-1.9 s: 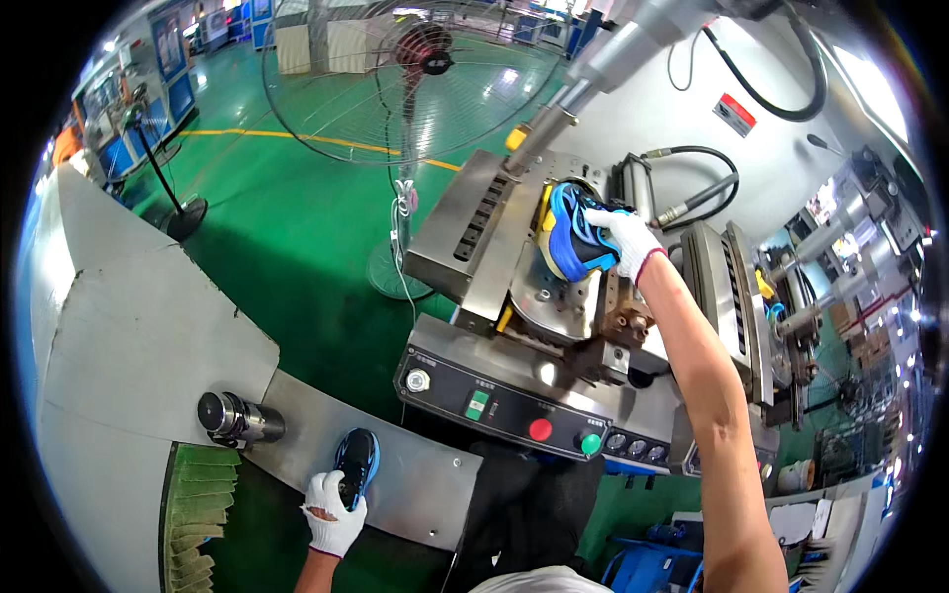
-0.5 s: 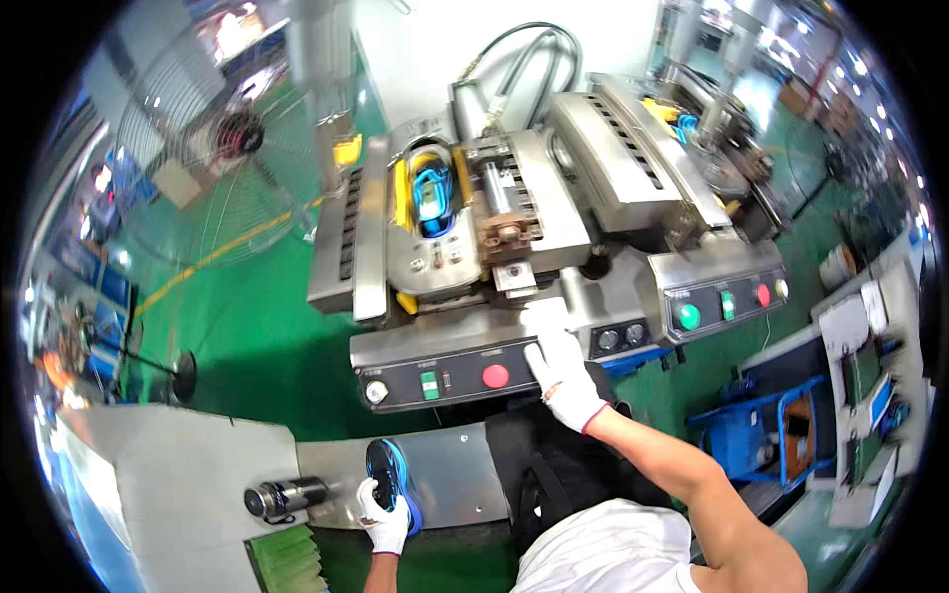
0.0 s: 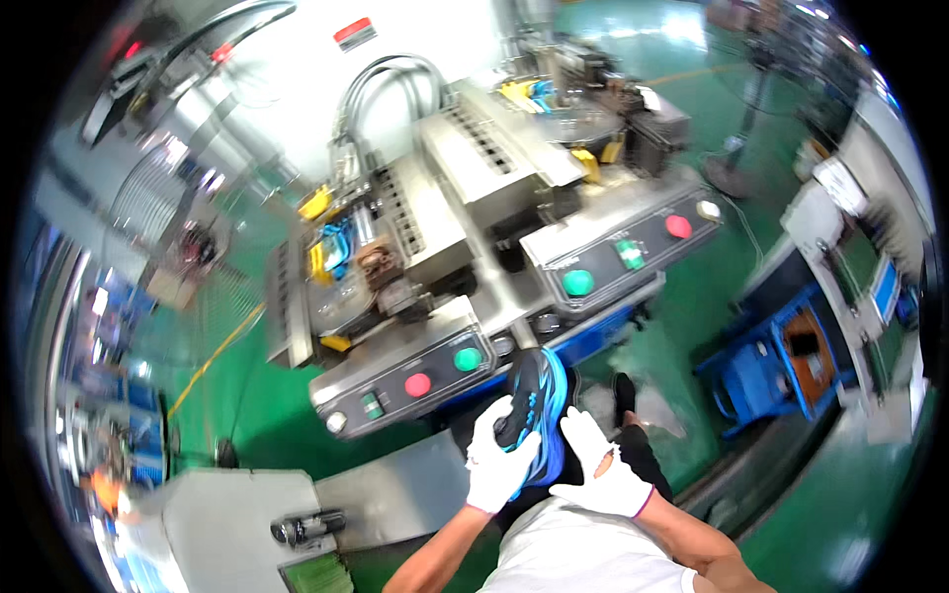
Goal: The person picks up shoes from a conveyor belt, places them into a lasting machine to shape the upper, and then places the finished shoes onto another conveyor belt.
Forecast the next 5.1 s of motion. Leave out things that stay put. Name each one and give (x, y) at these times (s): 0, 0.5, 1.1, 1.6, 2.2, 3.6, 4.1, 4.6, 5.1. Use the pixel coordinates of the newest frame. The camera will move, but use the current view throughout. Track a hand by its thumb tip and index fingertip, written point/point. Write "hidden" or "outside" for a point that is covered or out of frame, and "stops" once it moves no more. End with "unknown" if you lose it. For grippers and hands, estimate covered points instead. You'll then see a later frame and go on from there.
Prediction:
black and blue sneaker: (535, 415) (864, 290) (885, 227) hidden hidden (873, 222) stops
black and blue sneaker: (540, 96) (540, 96) (540, 96) (540, 96) (540, 96) (540, 96) (541, 141) (586, 253) (515, 379)
black and blue sneaker: hidden hidden hidden outside outside (638, 413) (652, 408) (680, 249) (541, 142)
left hand: (534, 439)/(505, 406) (735, 447)/(761, 402) (607, 438)/(600, 414) outside outside (540, 154)/(512, 131) (518, 115)/(515, 106) (543, 306)/(565, 287) (514, 431)/(524, 412)
right hand: (552, 486)/(563, 417) (817, 301)/(853, 303) (865, 250)/(877, 240) (618, 366)/(622, 334) (549, 377)/(530, 348) (675, 407)/(668, 387) (681, 391)/(677, 382) (692, 279)/(700, 262) (534, 144)/(548, 136)

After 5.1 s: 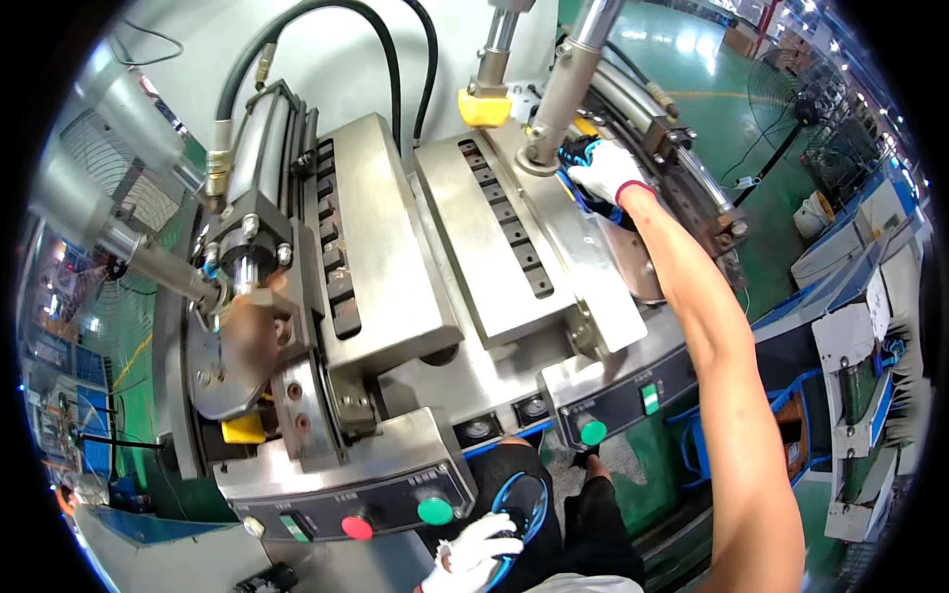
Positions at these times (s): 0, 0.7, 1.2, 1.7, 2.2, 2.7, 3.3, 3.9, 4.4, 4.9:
black and blue sneaker: (513, 522) (513, 551) outside (843, 518) (892, 439) hidden hidden hidden hidden hidden
black and blue sneaker: (590, 175) (604, 145) stops
black and blue sneaker: outside outside outside outside outside outside outside outside outside (575, 545)
left hand: (502, 561)/(512, 535) (505, 547)/(527, 537) (598, 543)/(623, 534) outside (627, 557)/(641, 540) (444, 583)/(443, 577) outside outside outside/(367, 576) (225, 286)/(212, 261)
right hand: (570, 168)/(586, 157) (531, 438)/(558, 380) outside/(650, 539) (819, 525)/(826, 521) (882, 436)/(884, 441) (728, 467)/(743, 450) (567, 477)/(557, 443) outside/(418, 575) outside/(451, 572) (599, 570)/(579, 507)

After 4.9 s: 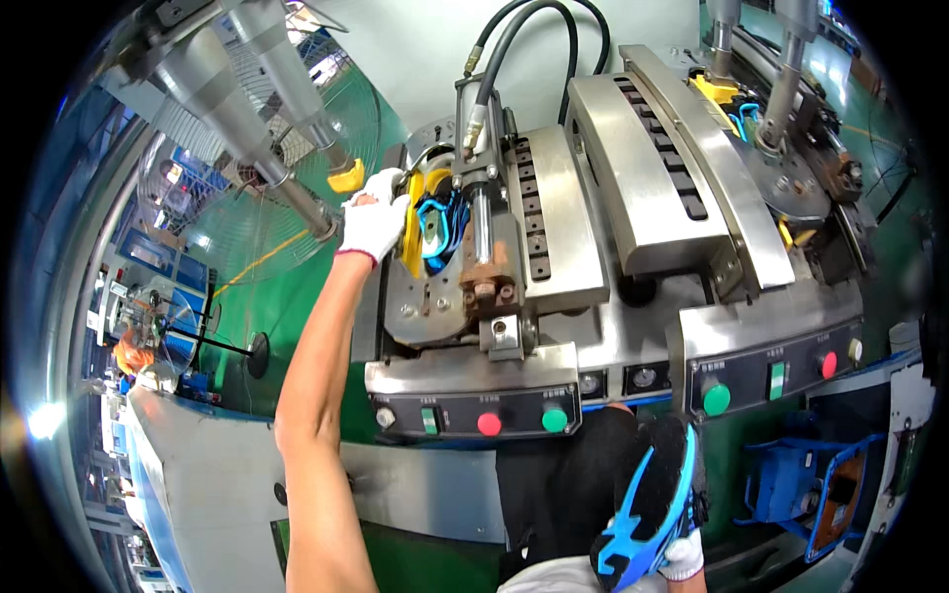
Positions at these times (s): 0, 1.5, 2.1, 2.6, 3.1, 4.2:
black and blue sneaker: (440, 227) (432, 216) (378, 495) (393, 491) (388, 496) outside
black and blue sneaker: (649, 504) (623, 499) (400, 292) (462, 214) (413, 210) (413, 210)
left hand: (405, 198)/(395, 175) (435, 195)/(414, 176) (397, 513)/(371, 493) (426, 524)/(408, 507) (423, 512)/(401, 497) (717, 535)/(741, 519)
right hand: (656, 541)/(659, 480) (636, 543)/(643, 476) (461, 285)/(466, 265) (468, 209)/(482, 193) (416, 348)/(423, 283) (670, 586)/(722, 547)

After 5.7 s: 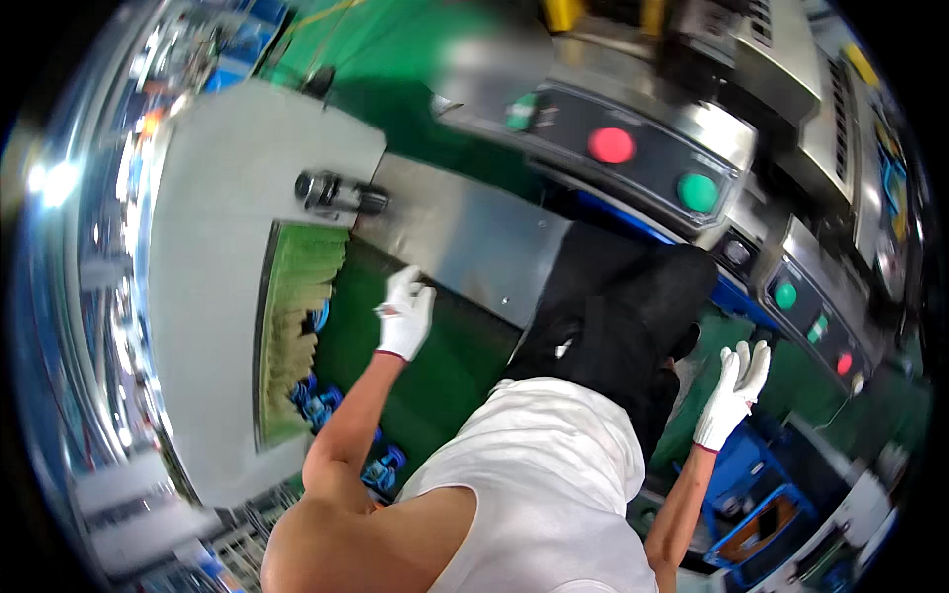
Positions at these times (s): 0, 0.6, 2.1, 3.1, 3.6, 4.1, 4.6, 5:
black and blue sneaker: (894, 190) (894, 190) (894, 190) (916, 277) (661, 318) (651, 309) (654, 331) (752, 477)
black and blue sneaker: (383, 470) (402, 465) (766, 436) (813, 404) (898, 189) (894, 175) hidden hidden
left hand: (429, 297)/(419, 275) (379, 465)/(373, 474) (890, 253)/(908, 220) (901, 215)/(918, 230) (643, 337)/(664, 339) (620, 326)/(657, 331) (646, 319)/(670, 326) (734, 483)/(754, 503)
right hand: (739, 360)/(767, 351) (699, 293)/(716, 258) (735, 443)/(753, 425) (781, 428)/(795, 426) (897, 173)/(905, 187) (887, 173)/(901, 184) (758, 247)/(802, 237) (676, 470)/(734, 492)

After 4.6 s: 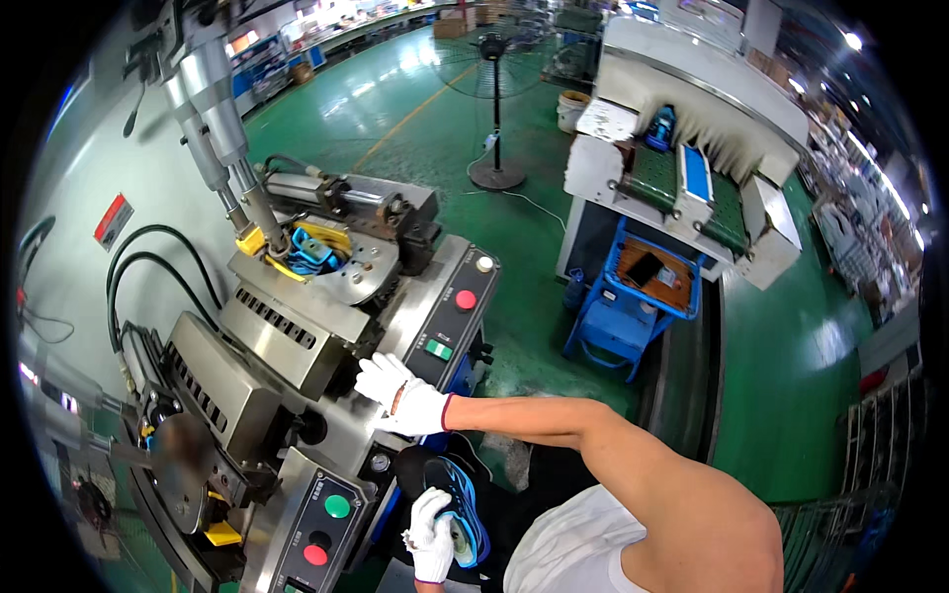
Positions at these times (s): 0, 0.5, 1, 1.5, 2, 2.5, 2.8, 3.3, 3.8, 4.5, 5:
black and blue sneaker: (458, 508) (543, 402) (723, 212) (732, 186) hidden hidden hidden hidden hidden hidden hidden
black and blue sneaker: (150, 437) (150, 437) (150, 437) (150, 437) (150, 437) (150, 437) (150, 437) (150, 437) (150, 437) (163, 475) outside
black and blue sneaker: outside outside outside outside outside outside outside outside (442, 541) (426, 488) (217, 499)
left hand: (448, 518)/(449, 501) (565, 417)/(576, 391) (615, 443)/(623, 412) (534, 468)/(525, 447) outside outside outside outside (220, 513)/(191, 499) (155, 467)/(135, 470) outside
right hand: (376, 425)/(361, 380) (563, 479)/(581, 401) (721, 211)/(735, 213) (719, 190)/(735, 192) (505, 414)/(495, 387) (452, 407)/(425, 391) (427, 438)/(397, 426) outside (478, 529)/(437, 518) (469, 500)/(442, 459) (234, 500)/(227, 485)

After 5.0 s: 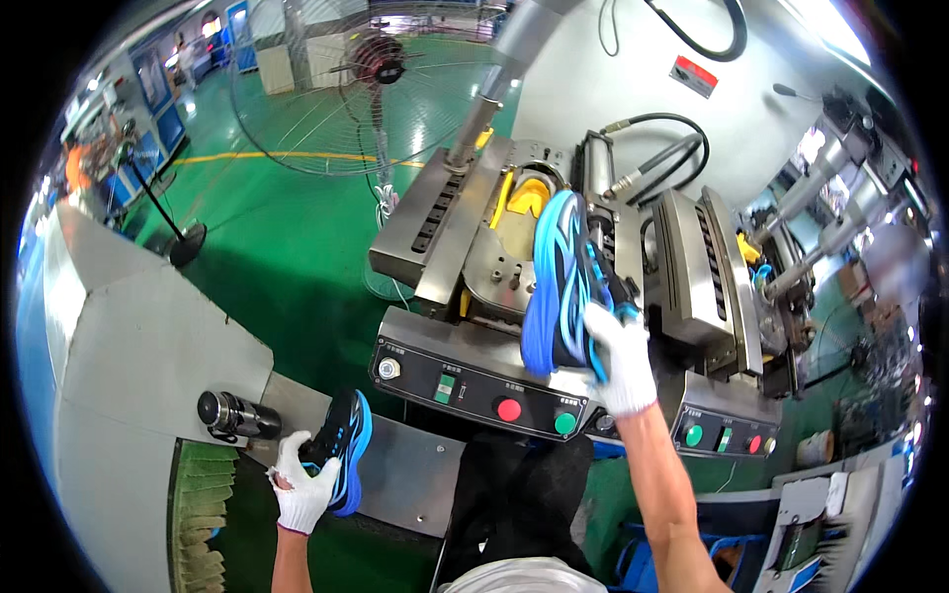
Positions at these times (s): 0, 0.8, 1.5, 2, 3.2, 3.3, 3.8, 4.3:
black and blue sneaker: (341, 449) (345, 443) (386, 480) (642, 538) (821, 526) (821, 526) hidden hidden
black and blue sneaker: (575, 285) (544, 223) (557, 218) (557, 218) hidden hidden hidden hidden
left hand: (333, 466)/(307, 438) (354, 480)/(336, 459) (371, 458)/(367, 456) (666, 538)/(666, 530) (589, 544)/(598, 529) (577, 538)/(582, 522) outside outside
right hand: (588, 311)/(589, 295) (531, 218)/(551, 217) (523, 451)/(555, 400) (587, 566)/(643, 531) (804, 528)/(807, 535) (755, 529)/(764, 531) (605, 494)/(619, 464) (573, 471)/(580, 439)

